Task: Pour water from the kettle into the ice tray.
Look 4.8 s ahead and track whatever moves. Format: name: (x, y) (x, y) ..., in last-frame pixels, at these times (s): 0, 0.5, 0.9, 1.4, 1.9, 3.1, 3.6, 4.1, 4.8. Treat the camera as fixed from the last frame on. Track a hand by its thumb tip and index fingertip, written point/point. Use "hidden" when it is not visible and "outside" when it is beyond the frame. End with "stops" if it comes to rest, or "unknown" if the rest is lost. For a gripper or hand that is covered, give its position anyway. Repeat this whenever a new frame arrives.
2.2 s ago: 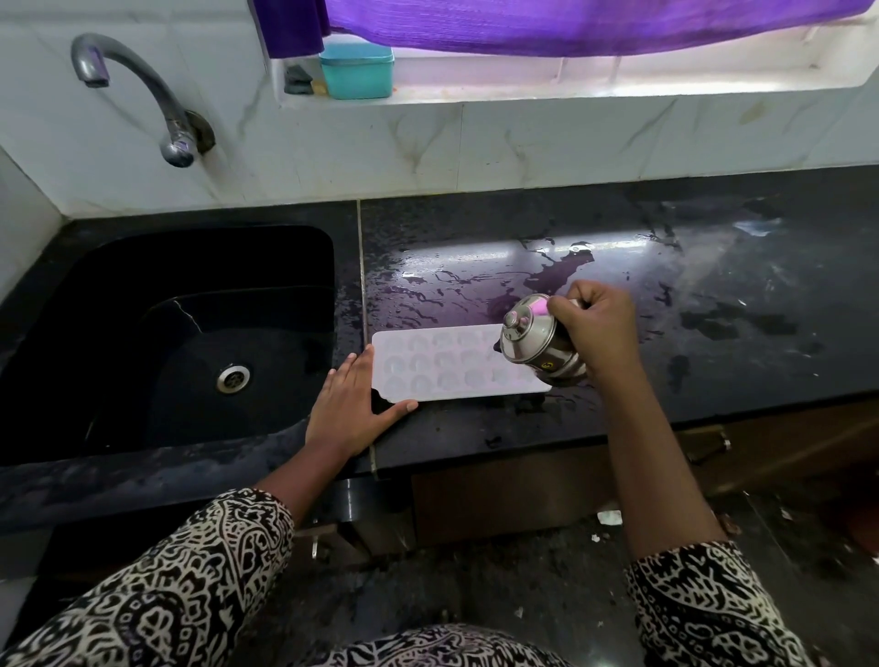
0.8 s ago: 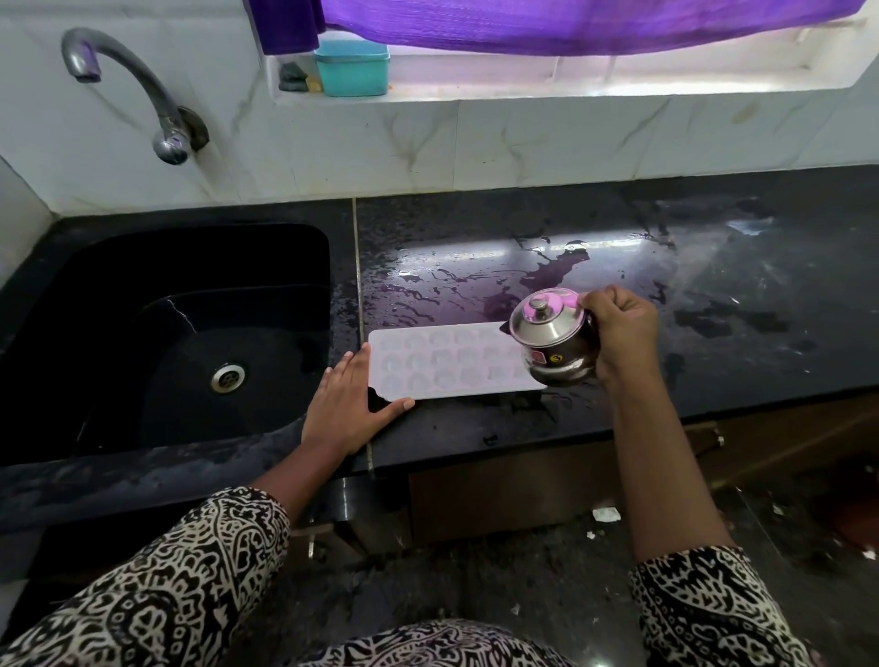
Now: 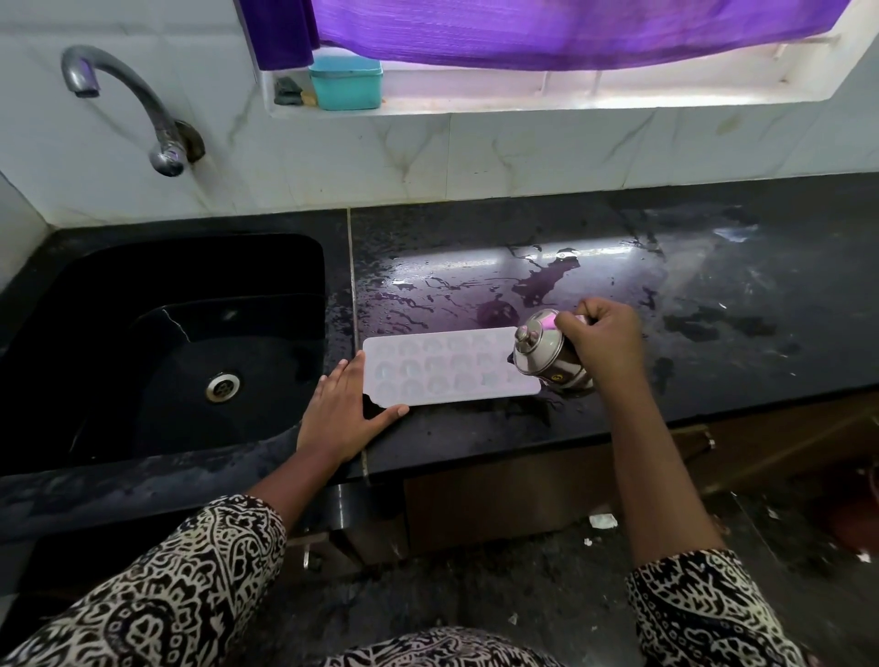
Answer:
small steel kettle: (552, 351) (551, 345) (550, 345) (559, 343) (580, 355) (577, 350) (580, 351) (561, 339) (450, 274)
right hand: (561, 315)/(581, 332) (558, 308)/(574, 325) (557, 309)/(576, 324) (576, 307)/(597, 322) (599, 321)/(614, 335) (586, 315)/(604, 333) (591, 314)/(609, 331) (587, 307)/(608, 322) (479, 253)/(490, 254)

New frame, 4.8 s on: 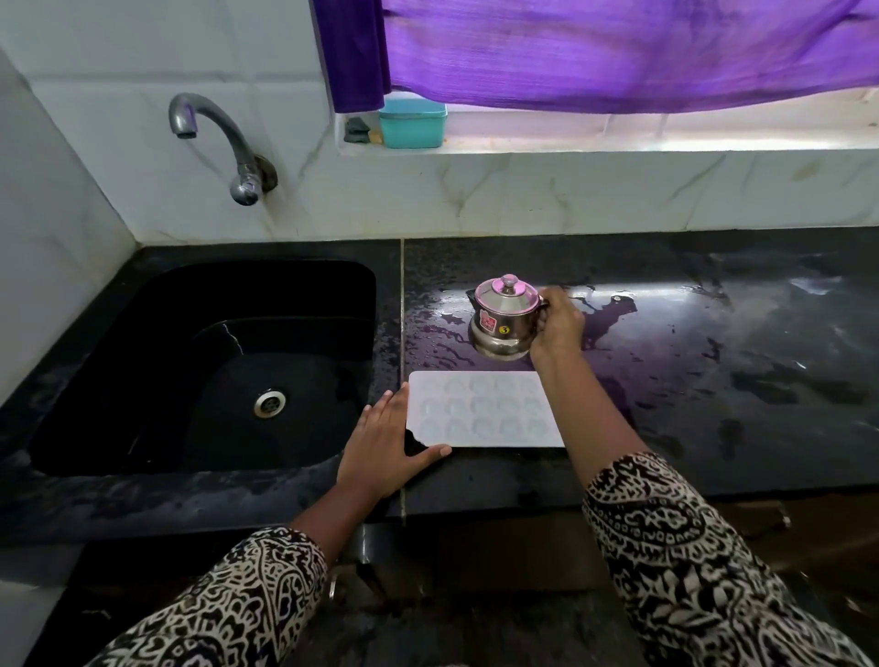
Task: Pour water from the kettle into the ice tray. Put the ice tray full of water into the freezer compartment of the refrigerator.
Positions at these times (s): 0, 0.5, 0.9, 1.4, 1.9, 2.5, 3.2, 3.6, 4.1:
small steel kettle: (504, 316) (471, 316) stops
left hand: (448, 445)/(406, 380) (448, 444)/(409, 379) (448, 444)/(407, 378) (447, 443)/(408, 379) (448, 443)/(407, 380) (395, 392)/(378, 373) (407, 403)/(409, 395) (406, 397)/(411, 389) (398, 381)/(405, 380)
right hand: (534, 296)/(547, 299) (498, 292)/(504, 297) (489, 297)/(490, 296) (493, 290)/(492, 297) (567, 326)/(568, 329) (592, 410)/(591, 403) (576, 402)/(577, 397) (580, 400)/(581, 394) (582, 411)/(583, 408)

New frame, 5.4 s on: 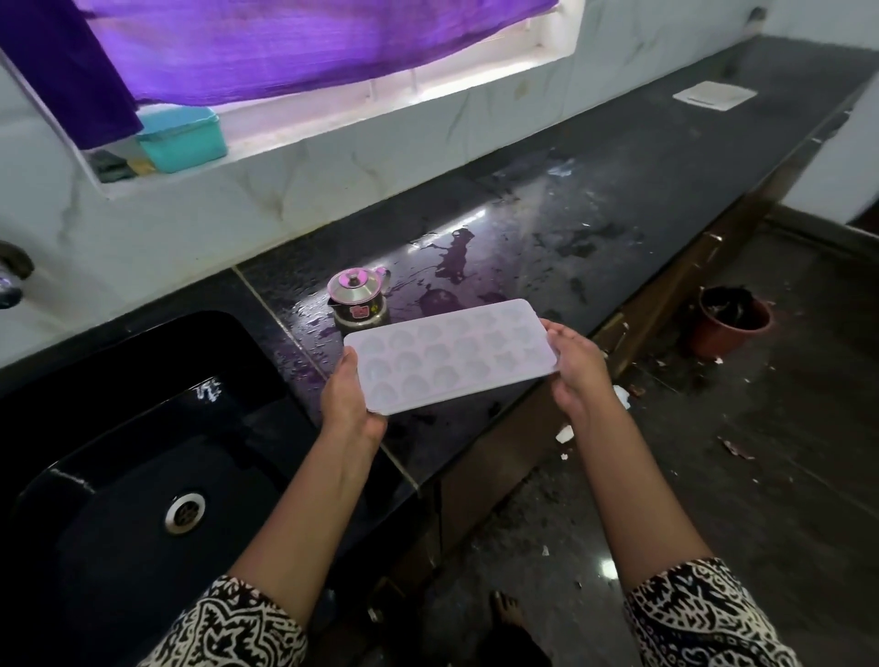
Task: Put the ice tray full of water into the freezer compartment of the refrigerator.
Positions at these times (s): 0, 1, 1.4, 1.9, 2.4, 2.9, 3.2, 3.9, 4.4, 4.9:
white plastic ice tray: (450, 356) outside outside outside outside outside outside outside outside outside
left hand: (355, 347)/(379, 344) (772, 424)/(799, 440) outside outside outside outside outside outside outside outside
right hand: (549, 333)/(533, 324) outside outside outside outside unknown

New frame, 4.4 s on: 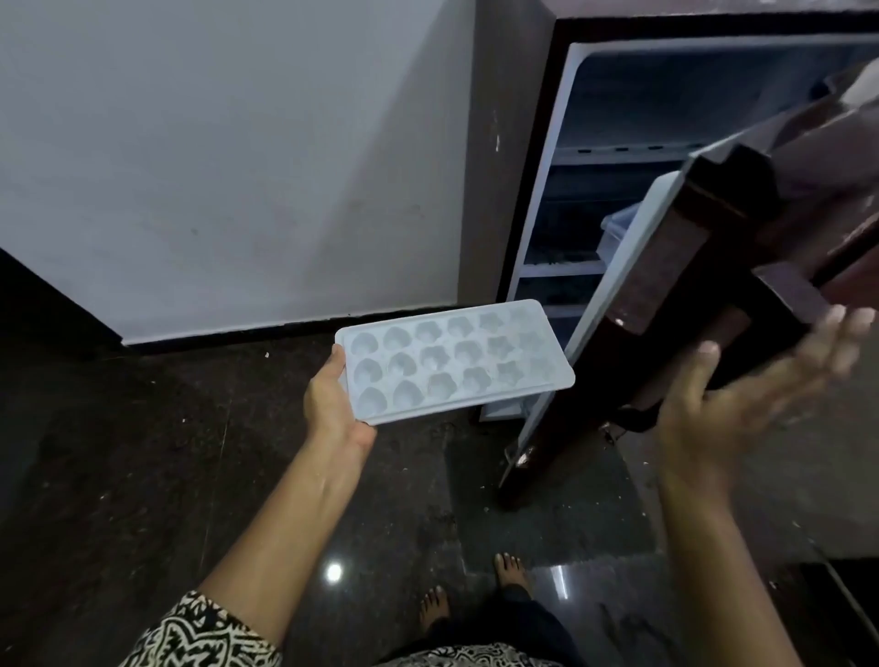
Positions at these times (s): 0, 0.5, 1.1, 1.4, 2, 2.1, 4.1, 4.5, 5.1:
white plastic ice tray: (453, 360) (486, 360) (559, 338) (606, 303) (671, 211) (672, 195) hidden hidden (644, 102)
maroon refrigerator door: (714, 282) (793, 323) (856, 369) stops
left hand: (346, 346)/(376, 346) (381, 333)/(411, 334) (460, 306)/(484, 312) (510, 276)/(533, 280) (577, 200)/(576, 203) (580, 182)/(577, 188) unknown
right hand: (717, 342)/(825, 310) (671, 312)/(762, 280) (691, 333)/(693, 316) (716, 307)/(701, 295) (774, 201)/(764, 193) (770, 185)/(763, 177) unknown

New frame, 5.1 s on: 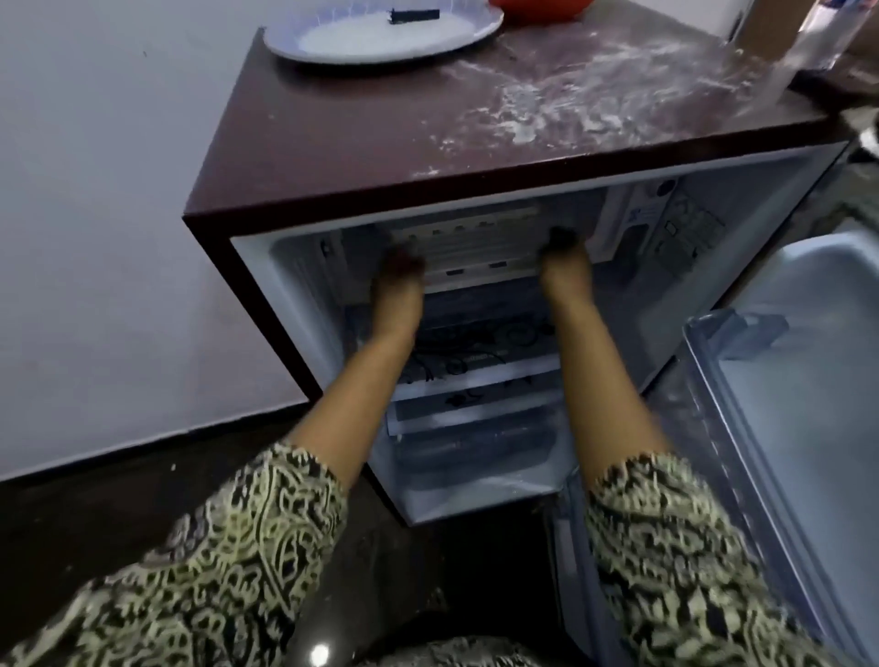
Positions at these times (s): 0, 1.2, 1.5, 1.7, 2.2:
maroon refrigerator door: (783, 419) outside hidden outside (542, 450)
left hand: (414, 253)/(420, 247) outside outside outside/(139, 603) (216, 332)/(164, 277)
right hand: (546, 246)/(549, 224) outside unknown

